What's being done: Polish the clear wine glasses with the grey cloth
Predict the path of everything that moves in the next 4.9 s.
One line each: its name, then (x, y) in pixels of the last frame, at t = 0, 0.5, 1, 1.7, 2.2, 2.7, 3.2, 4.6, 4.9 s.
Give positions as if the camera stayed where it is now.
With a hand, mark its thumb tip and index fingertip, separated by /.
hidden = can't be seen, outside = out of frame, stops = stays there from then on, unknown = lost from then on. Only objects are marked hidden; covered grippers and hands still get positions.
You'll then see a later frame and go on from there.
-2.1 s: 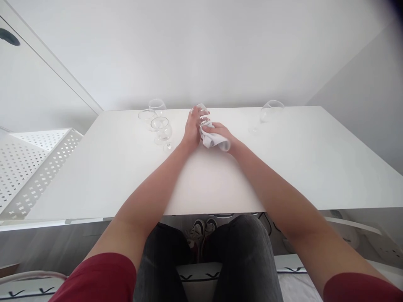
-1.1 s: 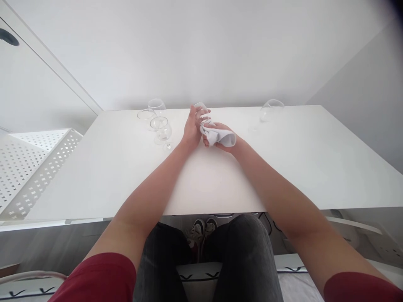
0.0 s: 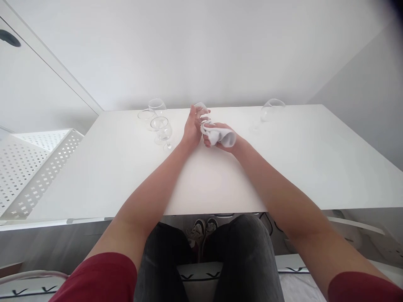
grey cloth: (219, 136) (216, 136) (214, 136) (215, 133) (219, 119) (223, 124) (212, 133) (218, 138) (215, 140)
clear wine glass: (202, 116) (202, 115) (203, 115) (208, 109) (200, 113) (195, 113) (197, 116) (202, 119) (205, 118)
left hand: (192, 104)/(202, 110) (190, 104)/(201, 109) (191, 104)/(203, 106) (211, 114)/(214, 110) (212, 119)/(205, 106) (210, 117)/(201, 108) (215, 121)/(205, 116) (218, 123)/(209, 116) (218, 124)/(210, 116)

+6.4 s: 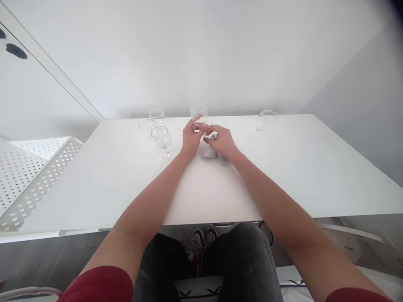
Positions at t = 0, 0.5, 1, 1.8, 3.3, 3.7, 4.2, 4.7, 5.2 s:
grey cloth: (211, 148) (210, 157) (228, 156) (186, 167) (210, 138) (208, 127) (202, 126) (198, 125) (207, 126)
clear wine glass: (200, 122) (208, 124) (248, 123) stops
clear wine glass: (162, 139) (162, 139) (162, 139) (162, 139) (195, 122) (193, 121) (195, 121) (190, 122) (199, 123)
left hand: (208, 124)/(203, 117) (213, 130)/(209, 122) (209, 128)/(206, 125) (204, 128)/(205, 127) (188, 117)/(188, 115) (186, 117)/(188, 119) (187, 116)/(191, 116) (182, 117)/(186, 117) (194, 117)/(195, 117)
right hand: (207, 138)/(207, 136) (210, 147)/(205, 142) (226, 145)/(229, 144) (176, 147)/(169, 129) (215, 136)/(218, 122) (210, 124)/(209, 119) (201, 134)/(198, 127) (199, 135)/(197, 124) (207, 131)/(209, 130)

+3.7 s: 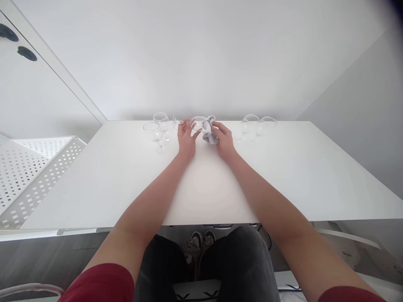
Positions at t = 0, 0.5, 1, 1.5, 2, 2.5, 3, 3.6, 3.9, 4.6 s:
grey cloth: (210, 131) (204, 129) (200, 129) (208, 130) (203, 127) (206, 129) (207, 130) (207, 130) (209, 130) (210, 129)
clear wine glass: (195, 125) (197, 125) (192, 125) (201, 127) (196, 124) (200, 125) (200, 127) (199, 127) (201, 127) (204, 125)
left hand: (189, 121)/(190, 123) (190, 120)/(193, 120) (184, 121)/(188, 121) (196, 121)/(197, 121) (190, 119)/(194, 118) (197, 120)/(199, 118) (203, 125)/(202, 118) (200, 122)/(200, 118) (203, 123)/(204, 119) (202, 123)/(200, 118)
right hand: (212, 129)/(210, 124) (202, 137)/(200, 131) (200, 138)/(199, 128) (208, 135)/(210, 134) (203, 132)/(208, 133) (207, 130)/(213, 131) (213, 126)/(217, 130) (209, 129)/(214, 131) (217, 122)/(217, 129) (216, 122)/(218, 129)

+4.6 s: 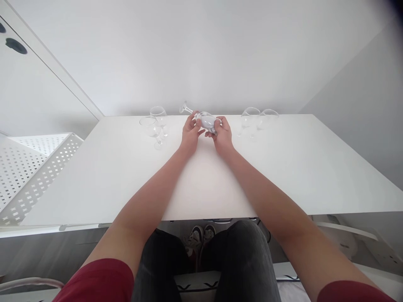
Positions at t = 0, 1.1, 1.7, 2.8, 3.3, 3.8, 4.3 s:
grey cloth: (208, 122) (212, 125) (208, 138) hidden (218, 119) (215, 116) (213, 121)
clear wine glass: (202, 118) (204, 122) (196, 120) (214, 124) (201, 122) (191, 118) (191, 118)
left hand: (200, 117)/(198, 112) (203, 118)/(199, 114) (193, 115)/(190, 116) (214, 133)/(217, 133) (215, 129)/(209, 125) (203, 117)/(199, 121) (204, 118)/(198, 122)
right hand: (215, 115)/(216, 123) (224, 114)/(223, 122) (214, 120)/(210, 122) unknown

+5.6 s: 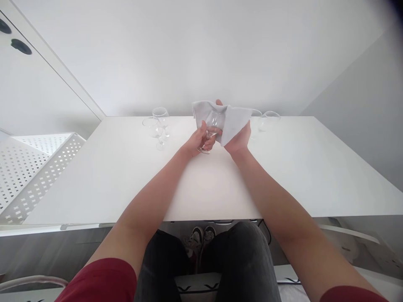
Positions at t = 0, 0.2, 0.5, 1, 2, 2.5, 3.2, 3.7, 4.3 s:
grey cloth: (225, 118) (218, 123) (222, 120) (223, 123) (227, 121) (218, 121) (206, 135) (205, 138) (207, 132)
clear wine glass: (212, 127) (212, 127) (216, 130) (216, 131) (218, 132) (213, 131) (205, 126) (200, 123) (199, 122)
left hand: (207, 118)/(219, 136) (213, 122)/(214, 138) (220, 129)/(219, 140) (222, 132)/(213, 141) (223, 135)/(215, 144) (215, 136)/(212, 138) unknown
right hand: (247, 107)/(223, 108) (229, 113)/(220, 113) (229, 114)/(226, 114) (225, 117)/(226, 115) (225, 115)/(233, 110) (216, 117)/(217, 115) (204, 129)/(204, 137) (199, 133)/(201, 138) (210, 129)/(212, 134)

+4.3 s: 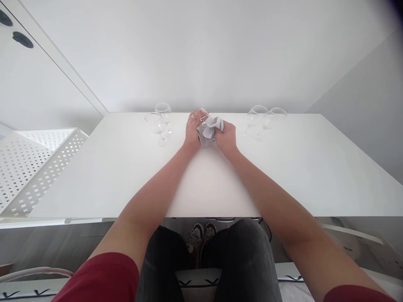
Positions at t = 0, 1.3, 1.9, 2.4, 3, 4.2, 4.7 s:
grey cloth: (210, 129) (208, 143) (215, 134) (216, 135) (217, 134) (206, 151) (208, 157)
clear wine glass: (202, 118) (199, 120) (197, 118) (202, 117) (202, 116) (203, 122) (212, 123)
left hand: (199, 110)/(203, 113) (187, 109)/(195, 109) (188, 110)/(188, 107) (202, 113)/(195, 100) (201, 112)/(201, 106) (210, 116)/(207, 111) (215, 120)/(213, 109)
right hand: (213, 126)/(215, 132) (201, 138)/(202, 140) (216, 125)/(215, 128) (214, 130)/(218, 132) (215, 130)/(219, 132) (207, 146)/(205, 142) (211, 149)/(210, 148)

